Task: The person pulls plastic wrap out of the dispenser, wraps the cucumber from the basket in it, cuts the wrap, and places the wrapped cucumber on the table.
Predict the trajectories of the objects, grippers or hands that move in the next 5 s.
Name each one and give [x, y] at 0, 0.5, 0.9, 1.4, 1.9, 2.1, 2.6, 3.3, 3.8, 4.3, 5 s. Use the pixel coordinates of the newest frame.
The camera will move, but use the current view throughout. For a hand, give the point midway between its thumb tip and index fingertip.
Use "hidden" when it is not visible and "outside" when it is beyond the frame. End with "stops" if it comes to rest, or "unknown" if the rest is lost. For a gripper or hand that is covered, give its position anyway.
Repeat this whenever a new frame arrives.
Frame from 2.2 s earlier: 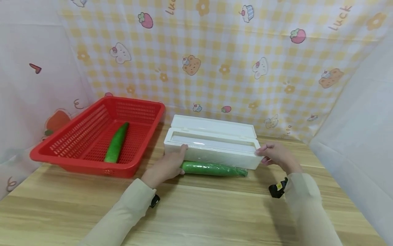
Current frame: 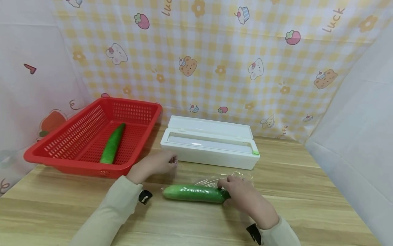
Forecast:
green cucumber: [203, 194] [204, 195] [204, 196] [206, 195] [208, 195] [208, 194] [208, 192] [208, 186] [208, 184] [208, 181] [209, 180]
left hand: [173, 167] [165, 170] [160, 167] [197, 193] [199, 197] [200, 196] [200, 193] [200, 183] [198, 185] [197, 180] [198, 178]
right hand: [220, 199] [220, 200] [220, 199] [220, 198] [222, 196] [223, 196] [217, 193] [215, 189] [215, 189] [216, 184] [221, 183]

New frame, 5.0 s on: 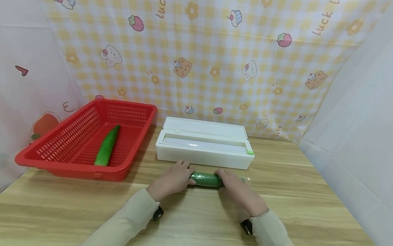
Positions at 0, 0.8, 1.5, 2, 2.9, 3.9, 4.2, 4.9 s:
green cucumber: [204, 180] [219, 161] [227, 176] [233, 184] [242, 169] [254, 182] [251, 169] [249, 173]
left hand: [193, 178] [204, 167] [217, 181] [222, 189] [209, 180] [213, 191] [206, 172] [208, 183]
right hand: [216, 183] [255, 142] [287, 154] [299, 156] [306, 153] [357, 181] [330, 161] [332, 165]

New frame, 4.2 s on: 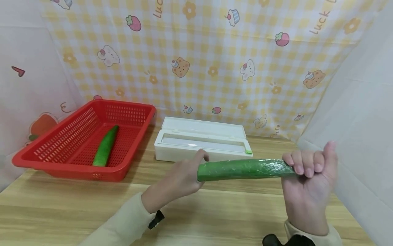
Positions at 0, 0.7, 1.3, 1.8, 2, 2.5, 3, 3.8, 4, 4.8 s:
green cucumber: [249, 169] [247, 173] [243, 177] [243, 171] [243, 168] [225, 159] [220, 165] [218, 167] [218, 167] [251, 145]
left hand: [204, 172] [206, 183] [203, 187] [210, 176] [206, 173] [178, 147] [187, 152] [200, 163] [201, 163] [178, 165]
right hand: [327, 160] [329, 163] [325, 163] [322, 160] [312, 153] [257, 155] [242, 173] [237, 177] [239, 177] [269, 158]

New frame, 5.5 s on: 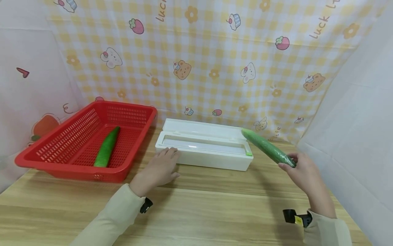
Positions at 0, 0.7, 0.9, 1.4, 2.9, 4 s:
green cucumber: [268, 148] [277, 163] [275, 167] [275, 172] stops
left hand: [178, 164] [177, 164] [177, 164] [177, 164] [163, 144] [165, 143]
right hand: [283, 161] [288, 175] [283, 177] [277, 179] [242, 155] [239, 153]

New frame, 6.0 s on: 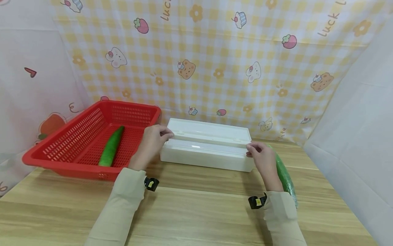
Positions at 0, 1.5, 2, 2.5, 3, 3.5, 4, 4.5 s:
clear plastic wrap sheet: [209, 142] [212, 133] [212, 130] [213, 132] [211, 157] [209, 180] [207, 182] [207, 184]
left hand: [170, 135] [164, 112] [160, 108] [158, 113] [157, 152] [157, 203] [166, 203] [167, 207]
right hand: [246, 146] [264, 129] [269, 127] [275, 133] [272, 172] [251, 207] [244, 209] [246, 209]

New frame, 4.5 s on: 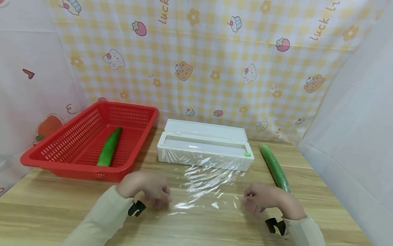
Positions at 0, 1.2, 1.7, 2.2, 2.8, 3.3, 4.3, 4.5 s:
left hand: [166, 205] [165, 206] [165, 206] [164, 206] [161, 207] [169, 212] [153, 222] [155, 191]
right hand: [242, 206] [241, 160] [238, 157] [247, 169] [236, 214] [236, 227] unknown

